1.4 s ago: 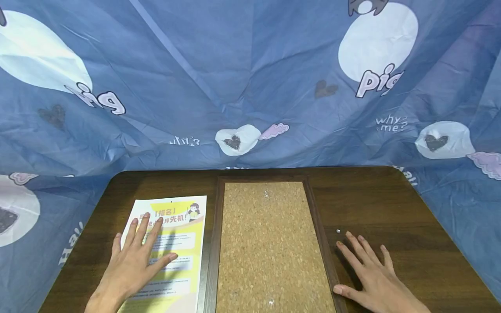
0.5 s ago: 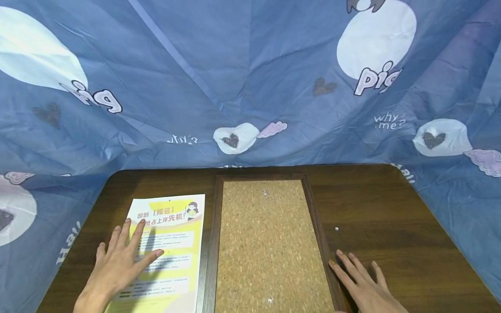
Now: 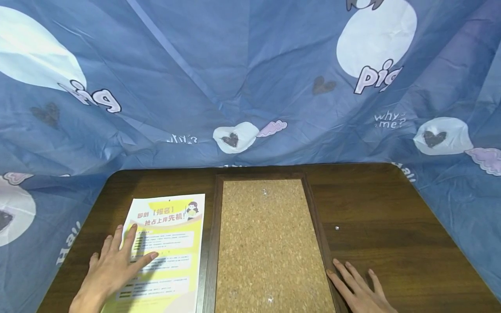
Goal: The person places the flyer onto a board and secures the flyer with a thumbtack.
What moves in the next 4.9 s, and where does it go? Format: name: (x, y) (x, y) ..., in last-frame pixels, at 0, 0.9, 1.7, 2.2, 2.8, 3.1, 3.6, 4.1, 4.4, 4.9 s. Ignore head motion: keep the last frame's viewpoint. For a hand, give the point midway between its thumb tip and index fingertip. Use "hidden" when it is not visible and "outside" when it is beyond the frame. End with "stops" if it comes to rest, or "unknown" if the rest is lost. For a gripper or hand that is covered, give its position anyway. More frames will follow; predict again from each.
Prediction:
yellow and white paper flyer: (160, 253) (160, 253) (160, 253) (160, 252) (159, 252) (156, 251) (153, 251) (149, 249) (146, 247) (146, 244)

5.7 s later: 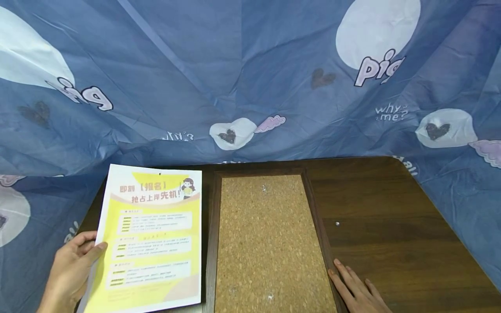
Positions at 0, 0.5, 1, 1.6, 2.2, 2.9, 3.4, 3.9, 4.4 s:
yellow and white paper flyer: (149, 233) (156, 229) (167, 225) (177, 225) (185, 223) (197, 225) (205, 225) (211, 224) (218, 222)
left hand: (112, 234) (121, 230) (131, 229) (141, 229) (150, 229) (162, 229) (169, 230) (175, 229) (182, 227)

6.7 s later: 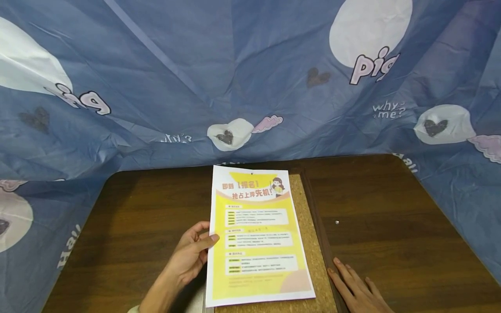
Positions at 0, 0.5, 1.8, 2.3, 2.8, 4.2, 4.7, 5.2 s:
yellow and white paper flyer: (254, 227) (258, 228) (270, 233) stops
left hand: (218, 227) (221, 228) (236, 230) (236, 230) (237, 231) (217, 235) (200, 239) (201, 256)

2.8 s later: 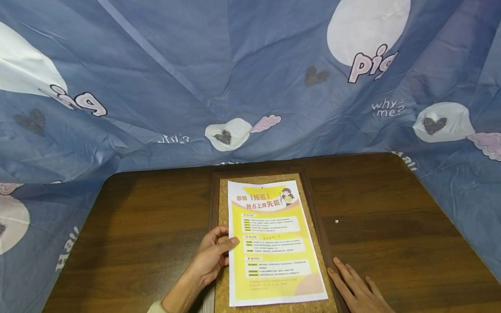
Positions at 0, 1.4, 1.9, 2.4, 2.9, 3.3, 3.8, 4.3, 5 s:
left hand: (236, 232) (216, 235) (199, 240) (200, 257) (211, 277) (215, 281) stops
right hand: (319, 286) (318, 287) (318, 287) (317, 287) (318, 287) (318, 287) (325, 280) (330, 238) (327, 215)

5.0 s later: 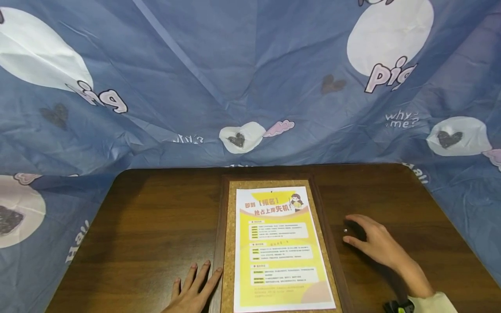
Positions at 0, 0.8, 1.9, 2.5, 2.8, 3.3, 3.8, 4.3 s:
small silver thumbtack: (345, 230) (345, 230) (344, 229) (345, 227) (345, 222) (338, 208) (324, 200) (311, 194)
right hand: (336, 223) (335, 225) (337, 227) (338, 224) (338, 219) (333, 208) (319, 198) (306, 193)

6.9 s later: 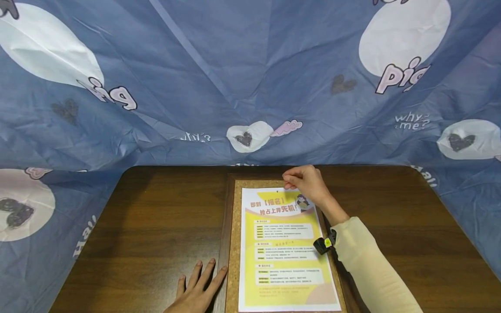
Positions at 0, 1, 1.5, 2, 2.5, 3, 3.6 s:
small silver thumbtack: (283, 183) (278, 186) (278, 188) stops
right hand: (279, 176) (274, 182) (274, 185) stops

